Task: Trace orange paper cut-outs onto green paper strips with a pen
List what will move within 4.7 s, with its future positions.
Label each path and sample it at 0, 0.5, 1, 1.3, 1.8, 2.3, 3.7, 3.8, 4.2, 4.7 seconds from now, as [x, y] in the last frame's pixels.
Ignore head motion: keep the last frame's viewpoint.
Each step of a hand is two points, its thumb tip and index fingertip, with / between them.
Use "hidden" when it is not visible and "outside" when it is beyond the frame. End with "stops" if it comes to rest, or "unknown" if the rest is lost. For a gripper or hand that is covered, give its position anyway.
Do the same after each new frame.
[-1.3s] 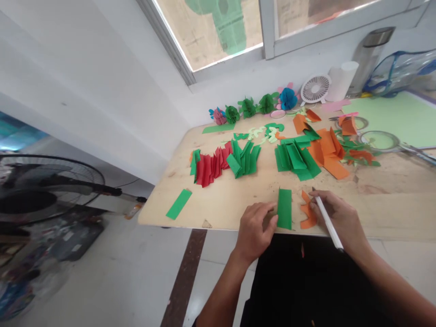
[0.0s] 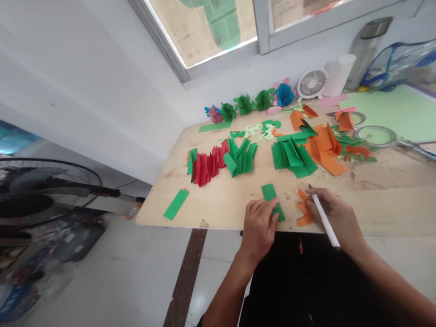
white pen: [325, 219] [318, 217] [287, 207] [292, 212] [287, 218] stops
orange paper cut-out: [304, 209] [291, 209] [276, 205] [276, 205] [273, 205] stops
left hand: [276, 214]/[280, 202] [274, 219]/[280, 210] [271, 216]/[271, 203] [270, 217]/[271, 204] [270, 216]/[271, 205] [271, 215]/[273, 204] [269, 203]/[269, 204] stops
right hand: [307, 202]/[307, 194] [292, 200]/[292, 193] [277, 195]/[274, 191] [280, 200]/[276, 193] [282, 206]/[273, 196] [280, 208]/[268, 195] stops

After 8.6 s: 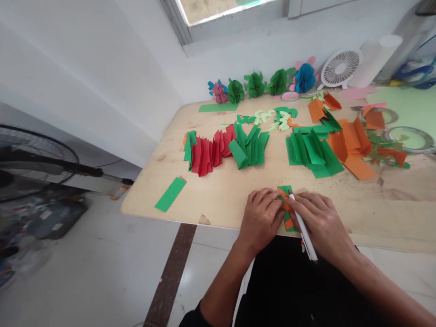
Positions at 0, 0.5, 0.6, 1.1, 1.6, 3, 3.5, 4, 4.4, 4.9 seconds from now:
left hand: [283, 209]/[285, 205] [284, 211]/[285, 205] [284, 211]/[285, 205] [285, 211]/[285, 204] [283, 209]/[285, 204] [281, 214]/[284, 208] [281, 214]/[285, 208] [290, 221]/[286, 208] [292, 225]/[286, 208] [291, 225]/[286, 208]

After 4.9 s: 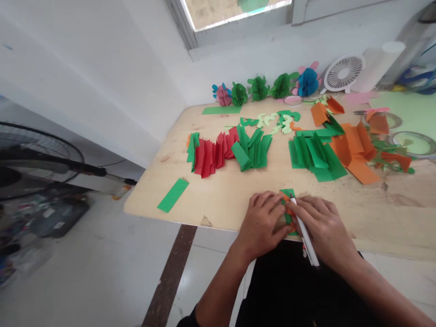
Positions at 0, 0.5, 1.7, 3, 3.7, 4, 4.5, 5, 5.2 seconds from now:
white pen: [305, 233] [325, 209] [313, 197] [314, 199] [319, 206] [323, 211] [329, 220] [332, 225] [333, 227]
right hand: [297, 218]/[285, 202] [298, 200]/[289, 192] [285, 191]/[285, 192] [286, 192]/[285, 192] [292, 197]/[290, 197] [295, 200]/[293, 200] [300, 208]/[298, 206] [304, 211]/[301, 210] [304, 212]/[302, 211]

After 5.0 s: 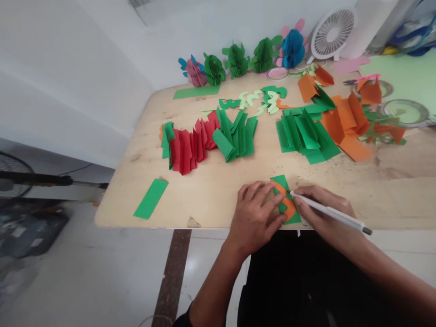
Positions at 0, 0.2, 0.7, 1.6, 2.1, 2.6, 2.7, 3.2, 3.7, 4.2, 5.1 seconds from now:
white pen: [330, 212] [330, 214] [331, 216] [330, 212] [334, 212] [339, 216] [340, 218] [346, 225] [349, 228] [348, 238] [337, 244]
right hand: [298, 199]/[296, 198] [299, 200]/[296, 199] [299, 202]/[296, 202] [299, 202]/[295, 203] [301, 204]/[298, 203] [305, 207]/[301, 205] [306, 207]/[302, 206] [309, 210]/[307, 211] [311, 212]/[308, 213] [306, 223]/[303, 227] [298, 228]/[294, 231]

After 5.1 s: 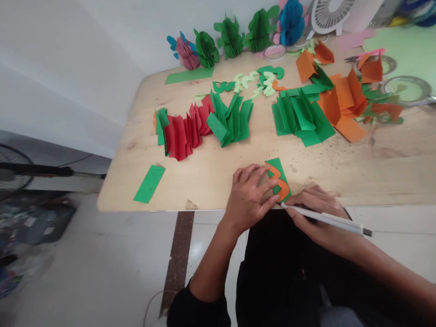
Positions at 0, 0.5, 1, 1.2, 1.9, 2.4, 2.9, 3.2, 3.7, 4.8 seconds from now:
white pen: [326, 219] [327, 218] [333, 214] [334, 213] [338, 209] [338, 210] [337, 210] [338, 210] [339, 210] [348, 202]
right hand: [290, 206]/[285, 209] [292, 205]/[288, 209] [296, 203]/[294, 207] [297, 201]/[295, 205] [301, 197]/[299, 201] [302, 197]/[299, 202] [302, 197]/[300, 202] [303, 197]/[301, 204] [304, 194]/[303, 201] [309, 188]/[302, 183]

